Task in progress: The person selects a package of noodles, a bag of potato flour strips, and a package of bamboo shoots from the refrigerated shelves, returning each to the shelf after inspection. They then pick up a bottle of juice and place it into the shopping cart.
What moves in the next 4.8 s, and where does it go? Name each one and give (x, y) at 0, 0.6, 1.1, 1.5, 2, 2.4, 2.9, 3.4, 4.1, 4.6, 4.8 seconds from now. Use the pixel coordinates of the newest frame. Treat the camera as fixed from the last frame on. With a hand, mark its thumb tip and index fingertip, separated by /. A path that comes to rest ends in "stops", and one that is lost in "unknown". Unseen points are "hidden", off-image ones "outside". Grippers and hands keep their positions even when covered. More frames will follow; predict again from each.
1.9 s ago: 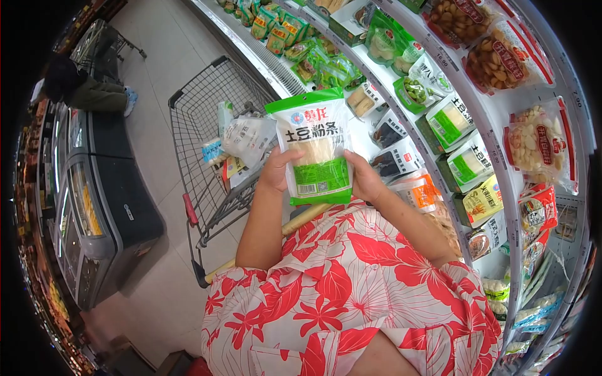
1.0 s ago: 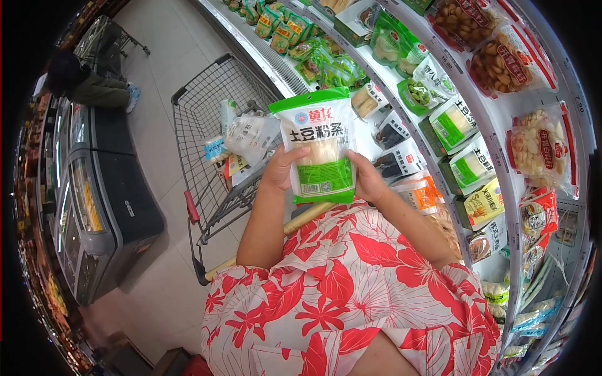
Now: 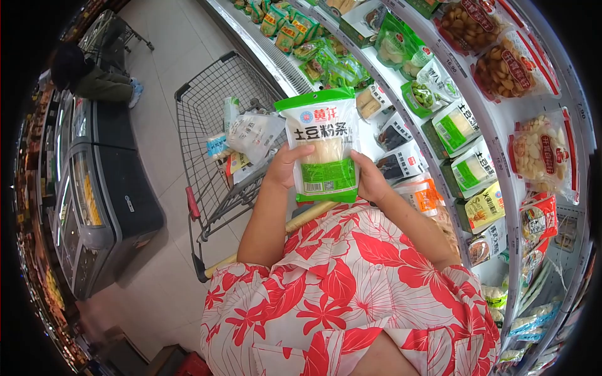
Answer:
green and white bag of potato flour strips: (322, 146) (322, 145) (322, 146) (321, 146) (321, 146) (321, 146) (322, 146) (324, 146) (397, 122) (441, 152) (456, 142)
left hand: (311, 148)/(318, 131) (311, 148)/(317, 131) (311, 149)/(316, 130) (310, 149)/(317, 130) (311, 149)/(317, 130) (311, 149)/(317, 131) (311, 149)/(318, 130) (313, 149)/(320, 131) (384, 140)/(388, 126) (435, 148)/(435, 144) (451, 135)/(448, 128)

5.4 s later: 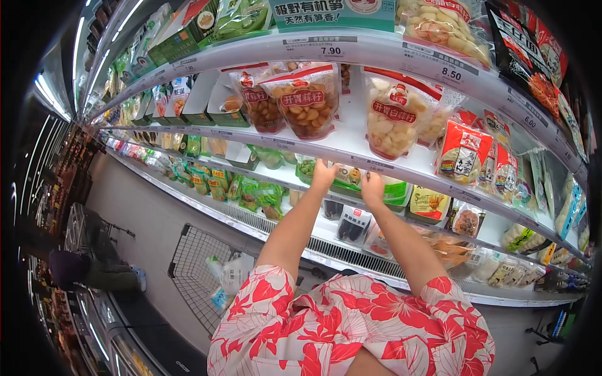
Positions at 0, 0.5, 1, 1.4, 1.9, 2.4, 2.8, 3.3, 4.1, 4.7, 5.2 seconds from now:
wire shopping cart: (219, 282) (219, 282) (208, 298) (194, 298) (180, 288) (162, 263) (150, 247) (139, 235) stops
left hand: (338, 163)/(331, 156) (274, 256)/(276, 253) (264, 285)/(263, 284) (258, 281)/(255, 271) (235, 260)/(236, 252) (214, 246)/(216, 237) (198, 238)/(201, 233) (181, 228)/(184, 222) (173, 223)/(175, 218) (177, 225)/(179, 221) (177, 226)/(180, 221)
right hand: (364, 175)/(368, 172) (293, 264)/(287, 254) (273, 286)/(267, 276) (252, 276)/(251, 270) (229, 258)/(225, 251) (206, 241)/(203, 237) (188, 232)/(188, 229) (174, 226)/(175, 222) (167, 220)/(167, 217) (169, 222)/(170, 219) (170, 223)/(170, 220)

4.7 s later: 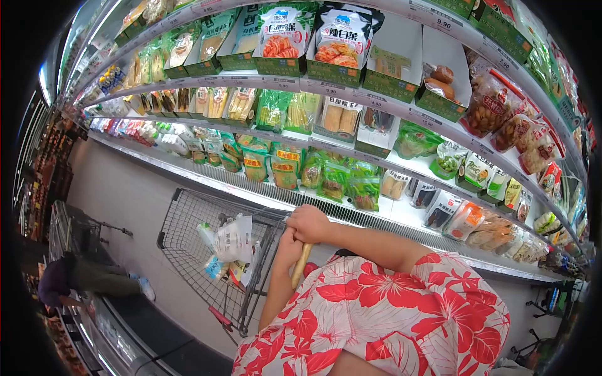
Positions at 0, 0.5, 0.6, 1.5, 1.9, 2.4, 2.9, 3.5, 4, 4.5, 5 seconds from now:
wire shopping cart: (223, 255) (226, 255) (225, 255) (216, 255) (207, 256) (202, 248) (208, 241) (219, 243) (220, 244) stops
left hand: (304, 234)/(304, 227) (306, 236)/(308, 227) (307, 238)/(308, 229) (301, 232)/(303, 222) (291, 231)/(293, 224) (286, 228)/(289, 221) (288, 223)/(292, 213) (297, 231)/(299, 221) (306, 240)/(308, 230) stops
right hand: (295, 232)/(296, 227) (299, 233)/(299, 229) (298, 234)/(299, 230) (295, 228)/(293, 224) (282, 225)/(281, 222) (278, 219)/(276, 217) (285, 215)/(284, 213) (293, 226)/(294, 222) (300, 235)/(301, 231) stops

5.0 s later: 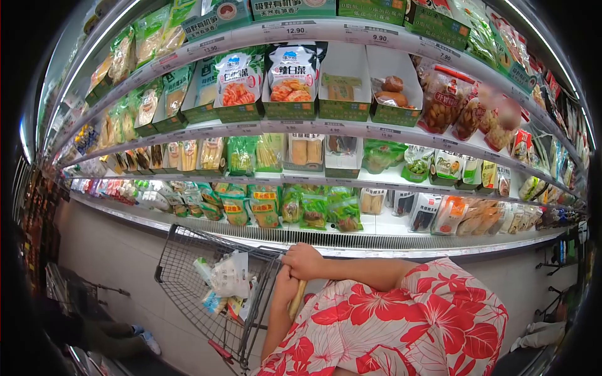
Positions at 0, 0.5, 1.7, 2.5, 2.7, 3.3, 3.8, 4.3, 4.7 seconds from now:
wire shopping cart: (220, 290) (226, 287) (227, 288) (224, 289) (222, 288) (219, 292) (210, 295) (194, 298) (179, 295)
left hand: (297, 271)/(298, 262) (298, 269)/(299, 261) (297, 263)/(297, 249) (298, 266)/(298, 256) (298, 265)/(299, 262) (298, 263)/(298, 261) (303, 261)/(301, 256) (279, 262)/(279, 256) (248, 261)/(244, 256)
right hand: (290, 269)/(290, 265) (291, 267)/(292, 264) (292, 260)/(292, 256) (289, 265)/(282, 261) (278, 306)/(267, 304) (279, 328)/(265, 320) (275, 279)/(268, 266) (250, 276)/(247, 267) (229, 268)/(227, 256)

